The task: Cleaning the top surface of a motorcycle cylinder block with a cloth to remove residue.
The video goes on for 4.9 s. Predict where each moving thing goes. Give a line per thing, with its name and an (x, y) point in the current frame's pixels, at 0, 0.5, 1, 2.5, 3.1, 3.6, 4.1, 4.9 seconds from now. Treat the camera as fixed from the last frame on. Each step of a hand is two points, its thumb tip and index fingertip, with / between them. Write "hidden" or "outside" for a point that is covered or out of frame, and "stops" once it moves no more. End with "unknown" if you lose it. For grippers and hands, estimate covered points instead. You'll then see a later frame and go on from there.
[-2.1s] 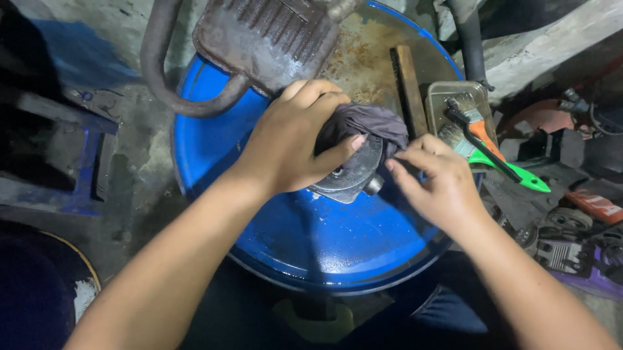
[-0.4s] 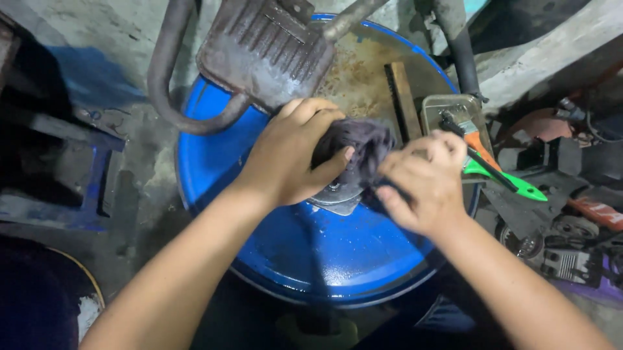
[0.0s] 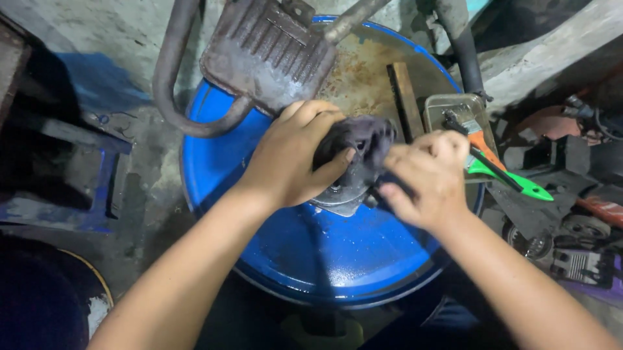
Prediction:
dark purple-grey cloth: (365, 146) (361, 150) (357, 162) (357, 159) (359, 159) (362, 147) (362, 142) (362, 141)
right hand: (385, 188)/(385, 164) (365, 227)/(369, 184) (356, 252)/(357, 206) (360, 250)/(360, 203) (367, 226)/(364, 192) (383, 198)/(375, 168) (377, 211)/(382, 170) (382, 190)/(380, 163)

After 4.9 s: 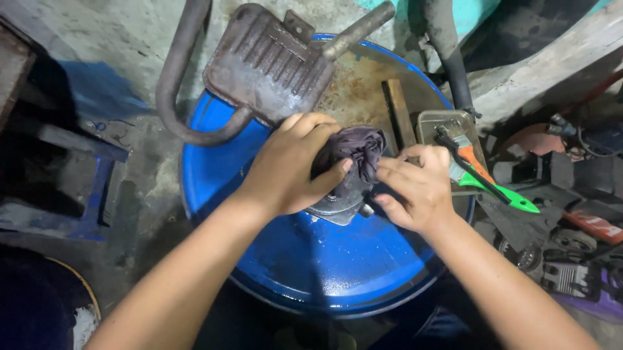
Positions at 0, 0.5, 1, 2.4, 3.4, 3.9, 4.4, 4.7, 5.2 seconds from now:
dark purple-grey cloth: (357, 153) (357, 161) (351, 177) (355, 171) (357, 162) (355, 165) (351, 174) (354, 158) (356, 162)
right hand: (376, 200)/(375, 174) (372, 230)/(379, 197) (354, 279)/(352, 232) (360, 225)/(361, 209) (366, 216)/(370, 187) (352, 235)/(361, 199) (346, 260)/(348, 222) (369, 204)/(372, 180) (354, 227)/(364, 194)

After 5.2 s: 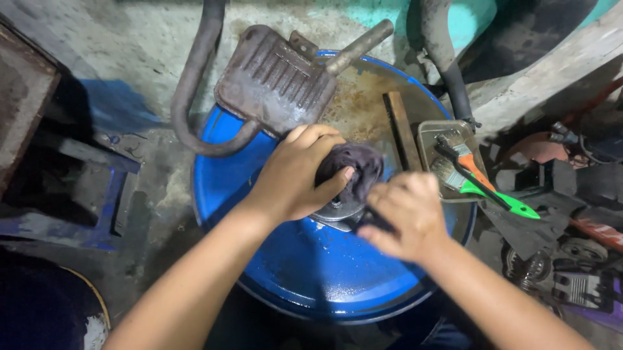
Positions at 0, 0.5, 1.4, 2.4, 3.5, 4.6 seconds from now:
left hand: (347, 173)/(344, 144) (347, 171)/(343, 143) (347, 171)/(343, 142) (324, 167)/(334, 157) (323, 163)/(330, 168) (326, 136)/(328, 123)
right hand: (357, 232)/(366, 200) (350, 254)/(355, 222) (357, 267)/(352, 221) (361, 250)/(358, 218) (356, 261)/(355, 216) (366, 242)/(368, 199)

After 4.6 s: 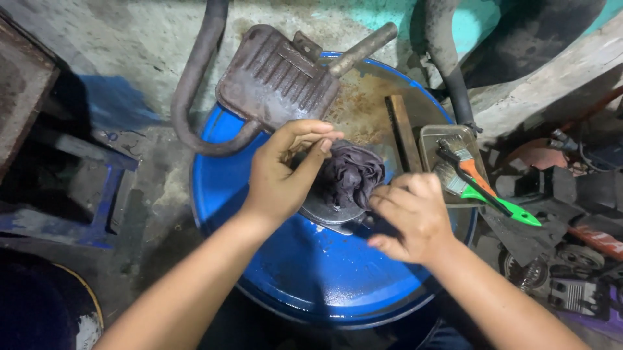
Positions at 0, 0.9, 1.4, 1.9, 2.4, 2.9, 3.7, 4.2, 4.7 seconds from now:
left hand: (330, 140)/(332, 126) (304, 134)/(317, 127) (314, 133)/(326, 132) (314, 137)/(326, 131) (332, 142)/(333, 133) (329, 139)/(331, 117) (301, 123)/(305, 110) (309, 131)/(317, 115) (309, 129)/(309, 118)
right hand: (368, 247)/(370, 204) (380, 226)/(375, 193) (361, 259)/(364, 215) (368, 243)/(370, 208) (376, 226)/(377, 195) (378, 233)/(375, 200) (382, 239)/(377, 203) (384, 229)/(377, 195) (367, 267)/(362, 218)

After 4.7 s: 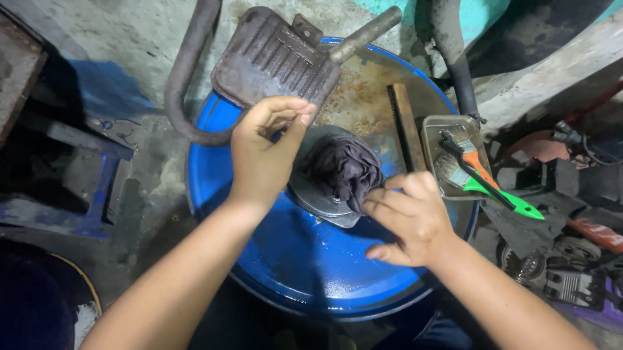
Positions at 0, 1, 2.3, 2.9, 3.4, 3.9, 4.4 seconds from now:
dark purple-grey cloth: (346, 171) (350, 166) (345, 171) (349, 165) (353, 179) (353, 174) (361, 157)
left hand: (307, 116)/(307, 104) (283, 109)/(287, 94) (284, 114)/(289, 91) (265, 90)/(291, 99) (342, 149)/(349, 142) (344, 147)/(343, 130) (346, 148)/(342, 132)
right hand: (366, 259)/(362, 209) (379, 225)/(375, 186) (370, 255)/(364, 207) (370, 239)/(374, 194) (359, 274)/(359, 226) (361, 242)/(363, 212) (382, 187)/(379, 175)

